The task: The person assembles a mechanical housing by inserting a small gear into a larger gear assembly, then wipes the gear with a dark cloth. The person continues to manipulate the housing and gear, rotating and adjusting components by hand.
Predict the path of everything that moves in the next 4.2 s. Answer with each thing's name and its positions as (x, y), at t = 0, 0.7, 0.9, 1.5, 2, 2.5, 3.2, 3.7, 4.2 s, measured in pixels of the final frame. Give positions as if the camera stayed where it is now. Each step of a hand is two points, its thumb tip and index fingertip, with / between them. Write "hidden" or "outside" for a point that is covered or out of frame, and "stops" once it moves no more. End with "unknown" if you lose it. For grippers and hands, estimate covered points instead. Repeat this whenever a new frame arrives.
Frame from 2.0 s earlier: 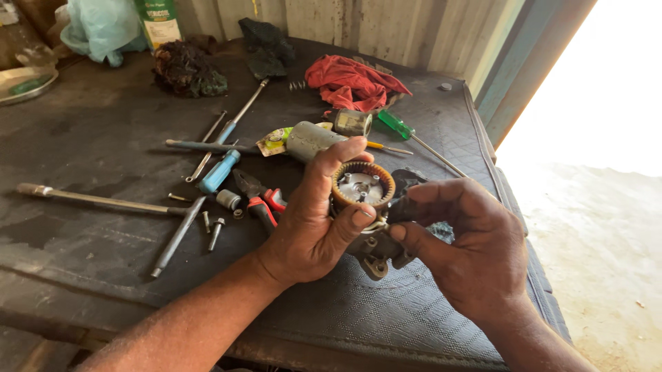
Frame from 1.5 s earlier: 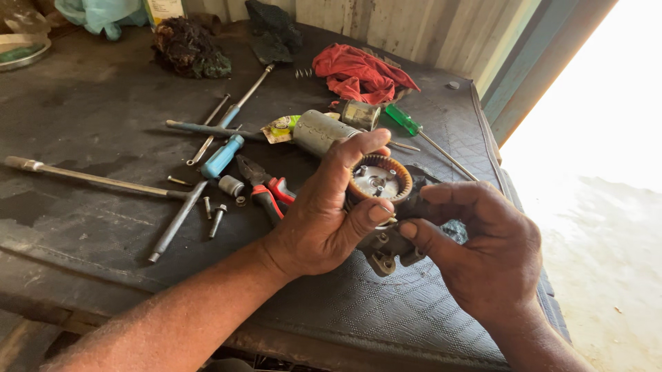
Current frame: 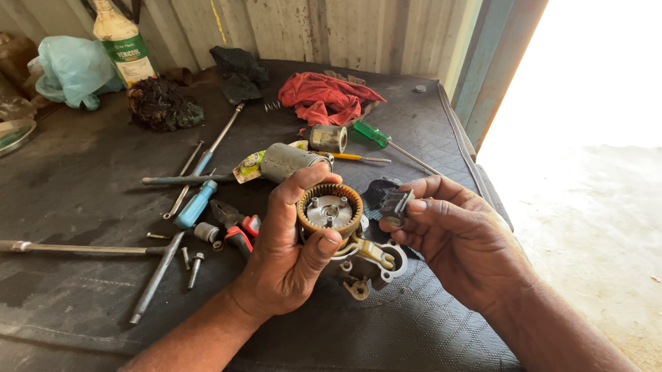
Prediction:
small black rubber insert: (396, 206) (383, 225) (386, 223) (389, 221) (390, 225) (402, 229) (390, 228) stops
left hand: (335, 240)/(320, 169) (348, 234)/(325, 167) (353, 236)/(330, 166) (358, 238)/(335, 167) (363, 244)/(339, 173) (369, 251)/(346, 179) (360, 245)/(339, 177) (365, 252)/(339, 181) (365, 250)/(339, 180)
right hand: (420, 202)/(416, 192) (392, 242)/(402, 217) (392, 241)/(403, 215) (395, 238)/(406, 218) (394, 242)/(407, 224) (407, 254)/(418, 230) (393, 243)/(396, 211) (392, 247)/(400, 212) (393, 249)/(399, 217)

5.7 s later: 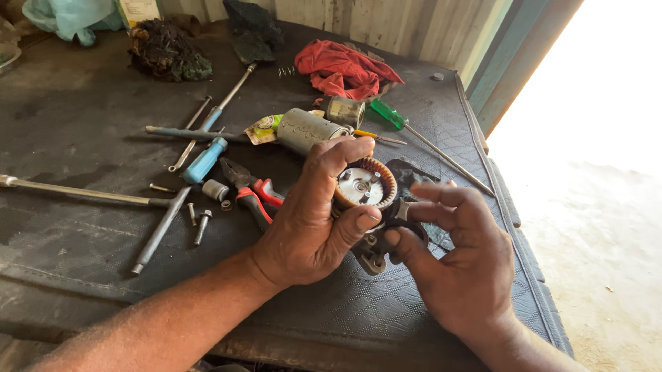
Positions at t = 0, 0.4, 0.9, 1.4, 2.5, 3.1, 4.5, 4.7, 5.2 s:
metal housing with ring gear: (370, 210) (368, 211) (368, 214) (337, 194) (333, 208) (329, 212) (321, 209) (322, 211) (332, 195)
small black rubber insert: (397, 213) (392, 218) (390, 218) (350, 177) (339, 199) (342, 204) (331, 194) (330, 204) (351, 180)
left hand: (377, 220)/(359, 149) (373, 217)/(357, 150) (370, 219)/(361, 150) (314, 156)/(338, 139) (330, 226)/(352, 178) (336, 217)/(347, 186) (338, 173)/(333, 183) (326, 189)/(326, 188) (338, 185)/(334, 160)
right hand: (393, 233)/(417, 189) (396, 232)/(397, 204) (393, 232)/(398, 197) (352, 238)/(386, 165) (348, 259)/(368, 197) (342, 258)/(362, 197) (346, 247)/(360, 190) (347, 256)/(361, 196) (361, 222)/(368, 176)

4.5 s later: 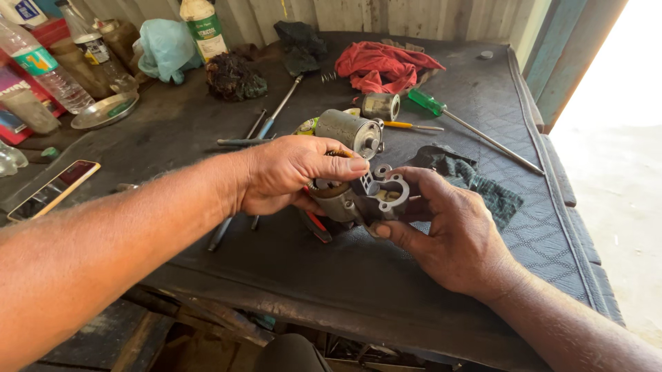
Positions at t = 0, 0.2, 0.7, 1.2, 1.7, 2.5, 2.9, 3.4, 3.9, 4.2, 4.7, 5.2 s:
metal housing with ring gear: (355, 196) (355, 198) (366, 183) (370, 185) (367, 179) (378, 184) (361, 171) (362, 173) (370, 189) (371, 190) (389, 188) (394, 189)
small black rubber insert: (363, 183) (363, 192) (382, 168) (390, 167) (384, 155) (409, 181) (403, 195) (396, 208) (399, 207) (400, 194) hidden hidden
left hand: (365, 162)/(367, 173) (355, 177)/(361, 178) (362, 172)/(367, 152) (371, 192)/(367, 154) (360, 156)/(358, 145) (393, 214)/(360, 146) (372, 198)/(360, 177) (370, 204)/(364, 180) (378, 219)/(372, 169) (392, 226)/(375, 159) (403, 224)/(341, 117) (416, 234)/(351, 119)
right hand: (379, 231)/(392, 177) (380, 238)/(391, 182) (396, 208)/(403, 164) (401, 203)/(401, 164) (400, 193)/(399, 169) (420, 201)/(400, 163) (407, 214)/(405, 151) (392, 236)/(413, 155) (398, 223)/(411, 174) (402, 204)/(415, 177) (405, 204)/(420, 134) (391, 220)/(395, 152)

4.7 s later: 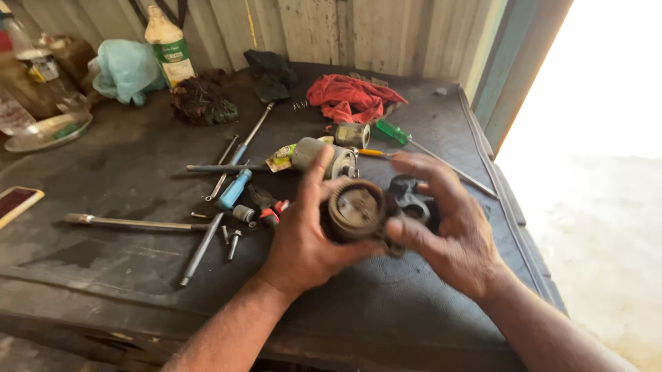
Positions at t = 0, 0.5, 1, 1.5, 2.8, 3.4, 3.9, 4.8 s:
metal housing with ring gear: (367, 212) (371, 213) (371, 215) (353, 205) (340, 179) (347, 199) stops
small black rubber insert: hidden hidden hidden hidden (356, 162) (374, 199) (367, 200) (362, 200)
left hand: (381, 246)/(320, 144) (394, 255)/(329, 147) (390, 256)/(327, 149) (380, 240)/(316, 143) (354, 194)/(309, 140) (355, 242)/(314, 145) (315, 245)/(342, 205) (321, 242)/(333, 202)
right hand: (384, 227)/(394, 161) (370, 243)/(372, 178) (358, 251)/(365, 180) (378, 202)/(413, 133) (350, 226)/(381, 171) (366, 228)/(375, 165) (358, 225)/(360, 168) (359, 223)/(363, 162)

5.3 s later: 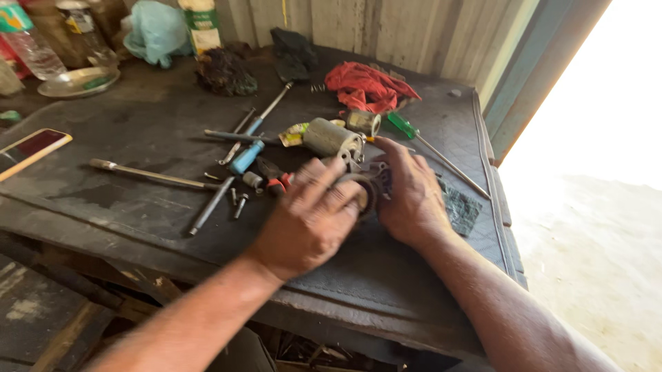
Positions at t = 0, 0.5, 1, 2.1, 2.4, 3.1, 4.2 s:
metal housing with ring gear: (357, 186) (360, 194) (361, 197) (362, 196) (360, 196) (328, 158) (357, 179)
small black rubber insert: (372, 186) (384, 188) (380, 192) (383, 191) (382, 189) (325, 128) (370, 160)
dark blue-green cloth: (457, 207) (429, 186) (421, 135) hidden hidden hidden hidden
left hand: (351, 219)/(355, 205) (364, 236)/(361, 167) (348, 161)/(358, 127) (340, 235)/(350, 183) (368, 232)/(367, 170) (331, 159)/(325, 150) (384, 207)/(352, 161)
right hand: (379, 192)/(381, 139) (413, 193)/(417, 167) (435, 161)/(438, 116) (401, 191)/(397, 183) (395, 188)/(387, 181) (346, 208)/(375, 160) (378, 216)/(383, 147)

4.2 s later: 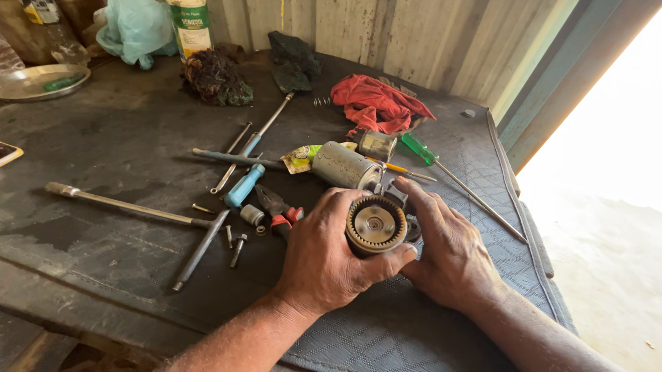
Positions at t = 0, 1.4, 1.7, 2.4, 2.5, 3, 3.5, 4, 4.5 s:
metal housing with ring gear: (379, 218) (377, 216) (358, 206) (365, 211) (370, 213) (352, 195) (348, 194) (321, 187) (311, 187)
small black rubber insert: (394, 196) (393, 194) hidden hidden hidden (344, 170) (340, 170) (321, 151) hidden
left hand: (414, 257)/(372, 197) (410, 255)/(370, 190) (393, 240)/(352, 189) (387, 248)/(350, 185) (395, 252)/(357, 172) (387, 225)/(338, 156) (382, 226)/(335, 161) (343, 191)/(310, 158) (349, 195)/(304, 154)
right hand: (396, 256)/(404, 179) (393, 257)/(399, 176) (379, 251)/(408, 161) (370, 287)/(379, 209) (378, 287)/(384, 210) (363, 277)/(381, 184) (367, 279)/(376, 184) (342, 273)/(359, 196) (347, 280)/(356, 219)

